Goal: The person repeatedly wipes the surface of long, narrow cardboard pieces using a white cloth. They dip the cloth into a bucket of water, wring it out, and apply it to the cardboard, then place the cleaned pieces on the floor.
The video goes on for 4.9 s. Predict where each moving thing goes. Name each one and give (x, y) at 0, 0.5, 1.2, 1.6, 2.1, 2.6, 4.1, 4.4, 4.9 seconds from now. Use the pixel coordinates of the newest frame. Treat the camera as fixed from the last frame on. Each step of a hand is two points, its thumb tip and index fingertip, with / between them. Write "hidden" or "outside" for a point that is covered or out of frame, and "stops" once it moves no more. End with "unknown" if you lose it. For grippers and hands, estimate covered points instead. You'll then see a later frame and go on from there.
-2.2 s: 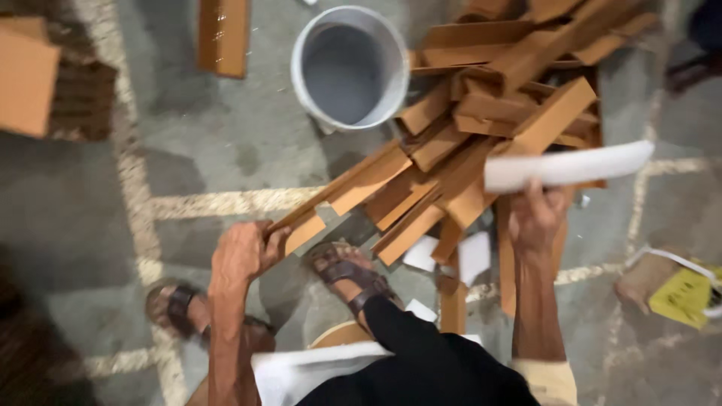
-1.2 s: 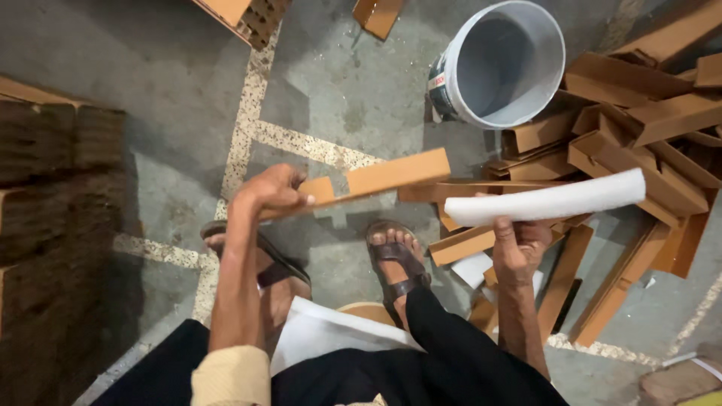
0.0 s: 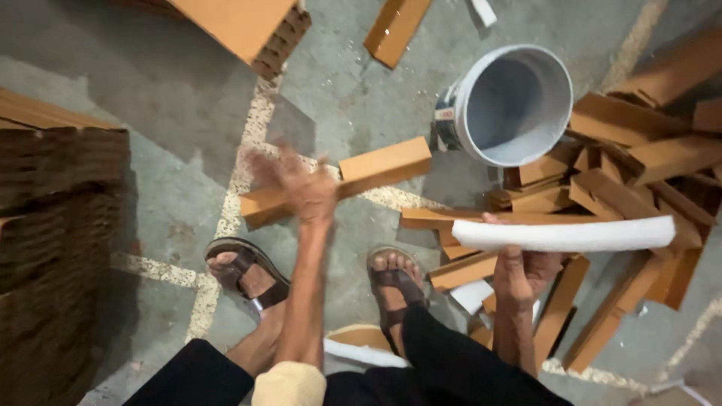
white foam wiping strip: (564, 236) (596, 243) (667, 310) (631, 287) (652, 278) (652, 274) (508, 62) (499, 56) (609, 89)
notched brown cardboard angle piece: (494, 218) (494, 218) (459, 211) (393, 226) (378, 212) (378, 208) (388, 201) (392, 195) (390, 187)
left hand: (333, 152)/(284, 137) (294, 153)/(240, 149) (417, 208)/(423, 197) (395, 234)/(385, 201) (451, 183)/(444, 157) (448, 175)/(433, 143) (313, 206)/(280, 212) (303, 193)/(288, 189) (389, 198)/(371, 144)
right hand: (513, 244)/(520, 225) (539, 253)/(553, 234) (603, 300)/(608, 284) (572, 284)/(576, 269) (591, 278)/(602, 259) (589, 278)/(597, 260) (499, 81)/(510, 62) (484, 81)/(488, 80) (590, 103)/(576, 108)

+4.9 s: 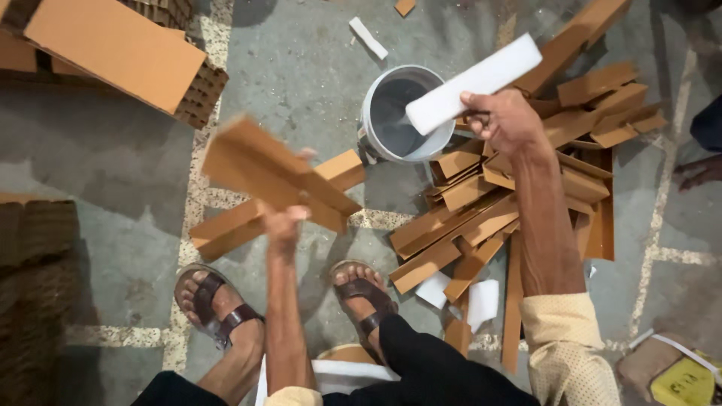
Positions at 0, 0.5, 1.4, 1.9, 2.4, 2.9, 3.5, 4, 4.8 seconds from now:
white foam wiping strip: (474, 83) (476, 126) (524, 100) (468, 123) (600, 39) (533, 53) (451, 171) (483, 51) (472, 0)
notched brown cardboard angle piece: (282, 178) (344, 169) (390, 159) (399, 160) (400, 157) (400, 162) (387, 155) (366, 150) (369, 143)
left hand: (311, 203)/(287, 159) (351, 214)/(360, 197) (365, 237)/(370, 195) (372, 247)/(379, 194) (371, 243)/(377, 196) (378, 243)/(381, 195) (362, 234)/(372, 191) (341, 222)/(360, 180) (336, 221)/(359, 180)
right hand: (463, 96)/(456, 103) (477, 130)/(475, 134) (520, 106)/(513, 103) (448, 111)/(451, 88) (523, 48)/(539, 34) (471, 78)/(478, 60) (419, 184)/(407, 172) (433, 68)/(434, 60) (447, 19)/(442, 10)

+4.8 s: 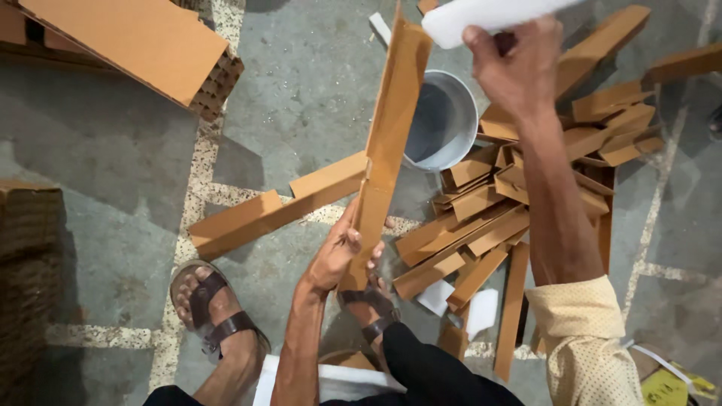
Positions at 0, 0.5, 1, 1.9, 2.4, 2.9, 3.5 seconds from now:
white foam wiping strip: (502, 11) (492, 18) (440, 74) (346, 170) (371, 187) (339, 146) (367, 120)
notched brown cardboard angle piece: (386, 152) (388, 158) (360, 155) (307, 161) (310, 155) (308, 152) (307, 149)
left hand: (353, 233)/(371, 188) (362, 238)/(369, 190) (338, 233)/(350, 184) (295, 186)/(328, 174) (300, 184)/(321, 174) (303, 184)/(319, 180) (302, 187)/(324, 184)
right hand: (475, 29)/(470, 19) (458, 43)/(456, 35) (403, 109)/(394, 100) (343, 202)/(323, 184) (368, 218)/(351, 206) (315, 180)/(320, 168) (341, 151)/(343, 137)

